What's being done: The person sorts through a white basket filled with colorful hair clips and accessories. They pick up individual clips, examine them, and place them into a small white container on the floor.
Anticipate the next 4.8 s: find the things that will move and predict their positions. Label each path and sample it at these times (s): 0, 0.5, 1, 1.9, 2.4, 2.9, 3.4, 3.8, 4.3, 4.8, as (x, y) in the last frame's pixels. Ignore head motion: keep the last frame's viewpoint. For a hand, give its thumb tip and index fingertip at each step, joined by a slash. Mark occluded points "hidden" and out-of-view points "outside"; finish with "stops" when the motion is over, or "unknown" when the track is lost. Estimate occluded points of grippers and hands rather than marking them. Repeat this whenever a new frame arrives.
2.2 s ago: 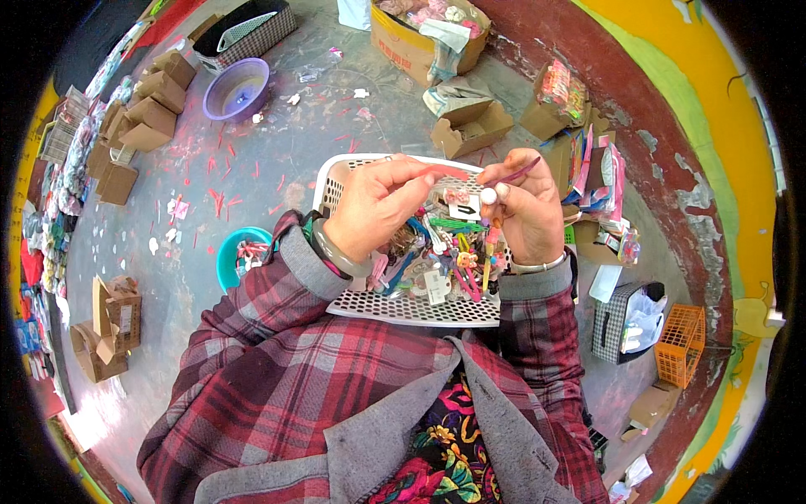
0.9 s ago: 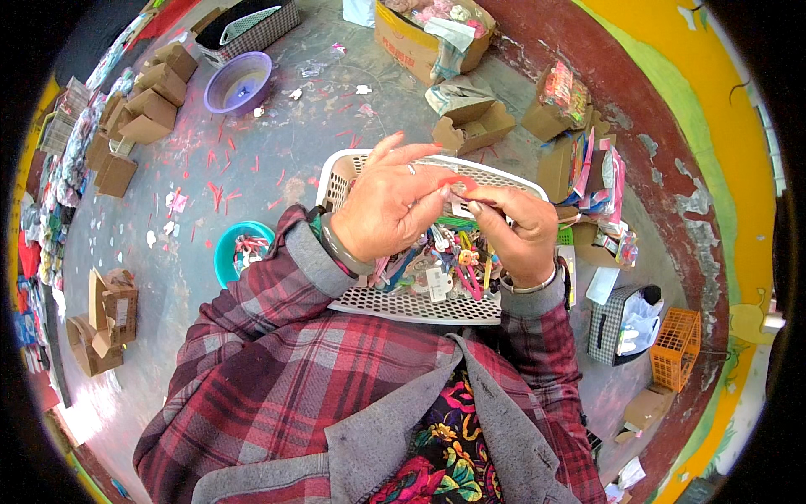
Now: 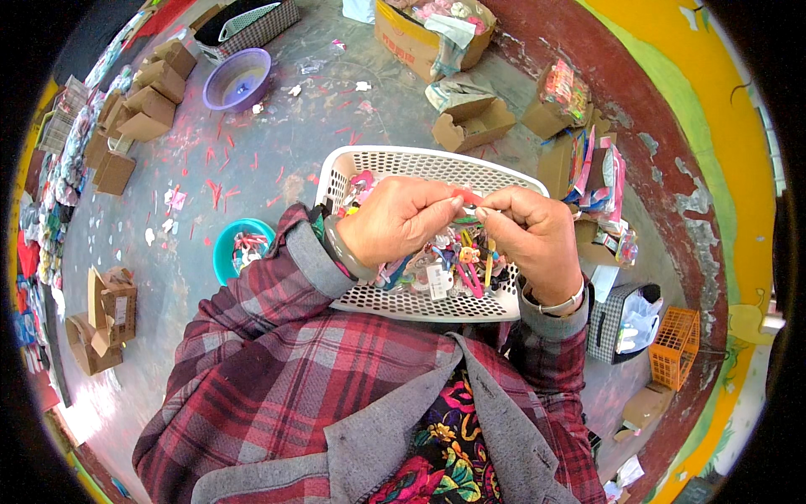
red hair clip: (467, 197) (471, 198) (469, 193) (464, 179) (464, 182) (457, 165) (480, 162) (478, 166) (484, 176) (491, 189)
purple hair clip in clear wrapper: (466, 209) (462, 215) (456, 216) (455, 206) (455, 209) (456, 186) (468, 185) (469, 190) (472, 193) (474, 210)
left hand: (453, 205)/(464, 203) (457, 199)/(475, 203) (457, 204)/(473, 199) (449, 189)/(464, 190) (453, 198)/(470, 189) (453, 204)/(462, 166) (454, 212)/(456, 194) (453, 210)/(460, 201) (452, 220)/(457, 201) (446, 227)/(456, 208)
right hand: (483, 215)/(480, 212) (492, 208)/(486, 208) (487, 201)/(483, 211) (484, 210)/(477, 193) (478, 204)/(477, 199) (464, 195)/(465, 180) (481, 187)/(477, 182) (481, 186)/(474, 176) (515, 190)/(513, 172) (509, 210)/(504, 192)

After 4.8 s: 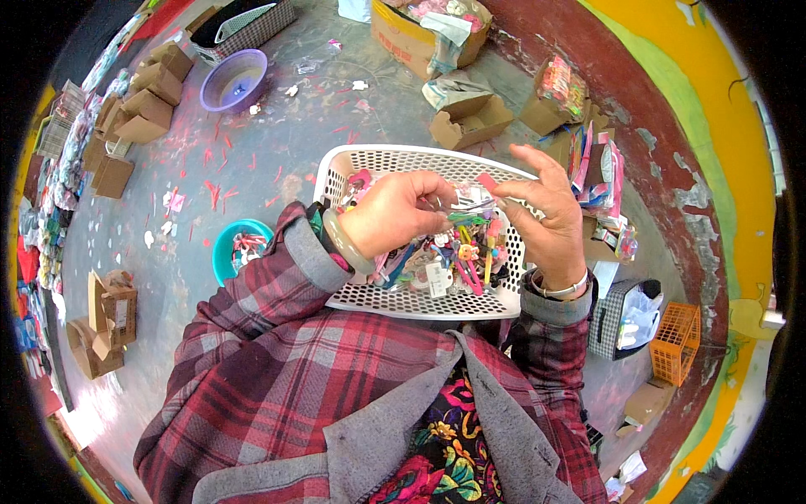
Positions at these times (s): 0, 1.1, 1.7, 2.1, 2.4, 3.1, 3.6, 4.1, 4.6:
red hair clip: (489, 185) hidden hidden hidden hidden hidden (466, 191) (461, 190) (458, 192)
purple hair clip in clear wrapper: (472, 207) (467, 206) (468, 216) (465, 211) (462, 208) stops
left hand: (444, 225)/(454, 205) (443, 221)/(461, 197) (454, 226)/(468, 216) (458, 220)/(471, 211) (457, 211)/(468, 209) (447, 201)/(453, 199) (454, 210)/(468, 195) (450, 196)/(465, 192) (447, 195)/(461, 194)
right hand: (507, 206)/(502, 188) (499, 205)/(492, 203) (485, 209)/(485, 204) (478, 207)/(475, 204) (482, 207)/(481, 202) (484, 206)/(485, 210) (480, 206)/(479, 206) (477, 197)/(484, 172) (475, 203)/(477, 176)

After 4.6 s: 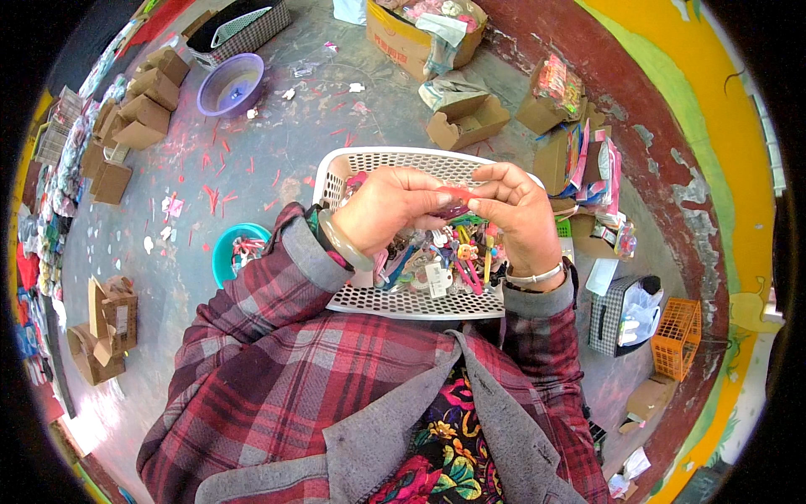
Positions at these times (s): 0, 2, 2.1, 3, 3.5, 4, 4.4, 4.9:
red hair clip: (456, 193) (460, 189) (460, 190) (461, 190) (461, 188) (460, 189) (460, 191) (485, 198)
left hand: (445, 196)/(459, 195) (436, 211)/(461, 197) (434, 210)/(460, 196) (434, 210)/(463, 196) (433, 212)/(462, 196) (446, 215)/(459, 204) (450, 212)/(462, 202) (442, 206)/(458, 203)
right hand: (473, 203)/(474, 176) (456, 214)/(459, 198) (455, 214)/(458, 199) (454, 211)/(460, 203) (456, 211)/(462, 202) (460, 211)/(466, 207) (466, 208)/(470, 202) (505, 199)/(499, 193)

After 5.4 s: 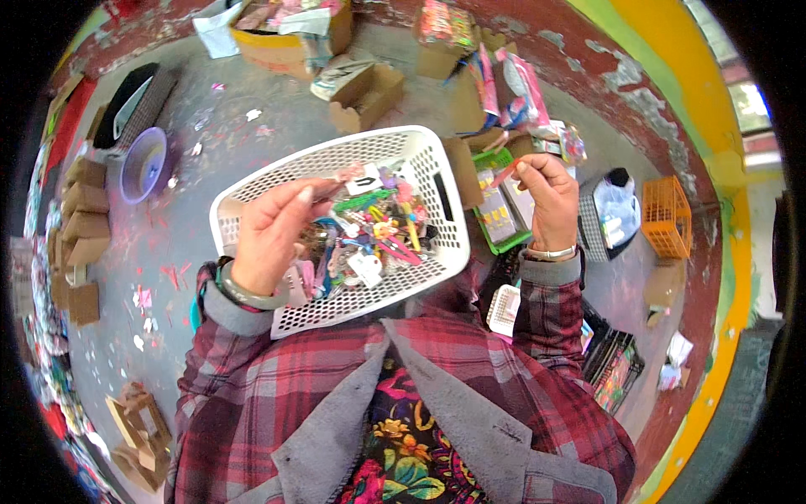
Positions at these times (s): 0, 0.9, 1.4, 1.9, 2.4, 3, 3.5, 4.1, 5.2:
purple hair clip in clear wrapper: (325, 193) (325, 194) (326, 196) (327, 197) (337, 189) (337, 201) stops
left hand: (306, 193)/(327, 183) (303, 193)/(322, 182) (303, 194)/(323, 184) (305, 194)/(326, 184) (306, 187)/(331, 172) (322, 189)/(338, 183) (311, 188)/(338, 180) (315, 187)/(338, 181) (310, 183)/(338, 179)
right hand: (521, 169)/(517, 167) (499, 255)/(501, 252) (504, 257)/(501, 233) (518, 227)/(513, 221) (379, 195)/(372, 161) (353, 193)/(340, 177) (359, 197)/(339, 183) (367, 198)/(342, 185) (360, 188)/(357, 190)

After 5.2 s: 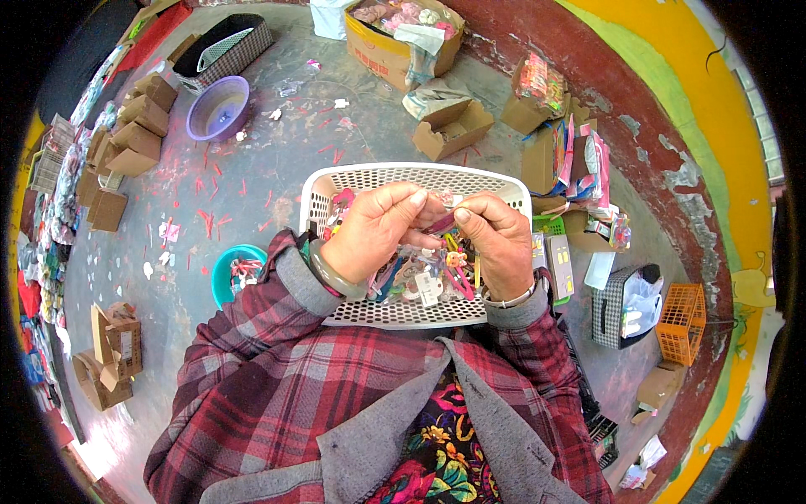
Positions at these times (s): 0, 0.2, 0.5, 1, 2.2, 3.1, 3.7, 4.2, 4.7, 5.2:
purple hair clip in clear wrapper: (441, 223) (445, 226) (448, 240) (444, 243) (460, 209) (586, 215) (536, 282) (539, 303) (567, 389) hidden
left hand: (421, 195)/(443, 200) (421, 193)/(437, 187) (438, 238)/(440, 227) (437, 233)/(440, 232) (437, 233)/(447, 215) (417, 209)/(429, 197) (408, 199)/(418, 198) (410, 195)/(418, 198) (405, 192)/(414, 200) (401, 193)/(410, 199)
right hand: (461, 216)/(456, 217) (465, 215)/(461, 218) (452, 230)/(454, 228) (458, 232)/(458, 233) (491, 206)/(481, 205) (604, 247)/(596, 243) (546, 286)/(541, 286) (552, 295)/(548, 295) (552, 387)/(550, 389) (510, 358)/(525, 364)

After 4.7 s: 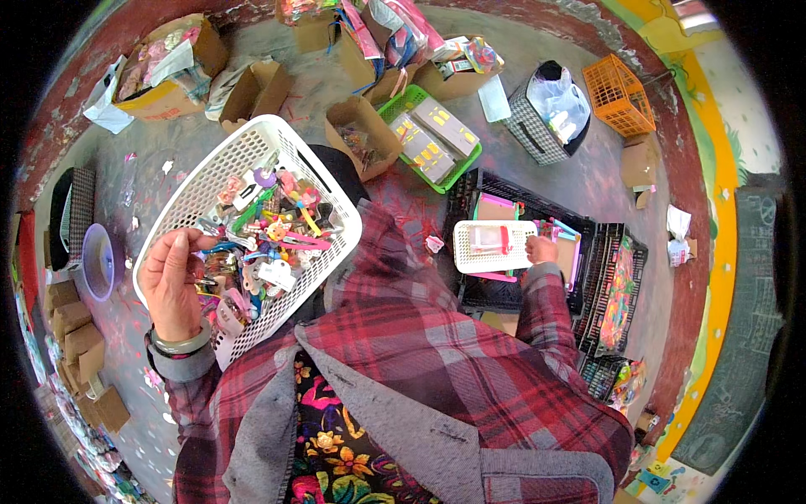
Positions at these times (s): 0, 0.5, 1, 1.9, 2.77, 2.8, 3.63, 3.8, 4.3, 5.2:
small clear plastic bag: hidden hidden hidden (513, 170) (191, 228) (193, 230) (191, 184) (201, 197) (228, 225) (222, 229)
red hair clip: hidden hidden hidden hidden hidden hidden (197, 217) (204, 218) (227, 222) (218, 218)
left hand: (181, 232)/(194, 227) (181, 235)/(194, 229) (183, 234)/(196, 227) (184, 239)/(197, 232) (154, 228)/(164, 205) (151, 228)/(162, 207) (199, 236)/(174, 208) (204, 237)/(173, 207) (224, 244)/(227, 227) (213, 240)/(225, 227)
right hand: (529, 239)/(529, 242) (465, 242)/(485, 237) (475, 241)/(480, 241) (526, 172)/(524, 171) (198, 200)/(198, 198) (202, 208)/(202, 205) (218, 175)/(211, 174) (225, 191)/(223, 190) (240, 221)/(234, 215) (224, 223)/(224, 217)

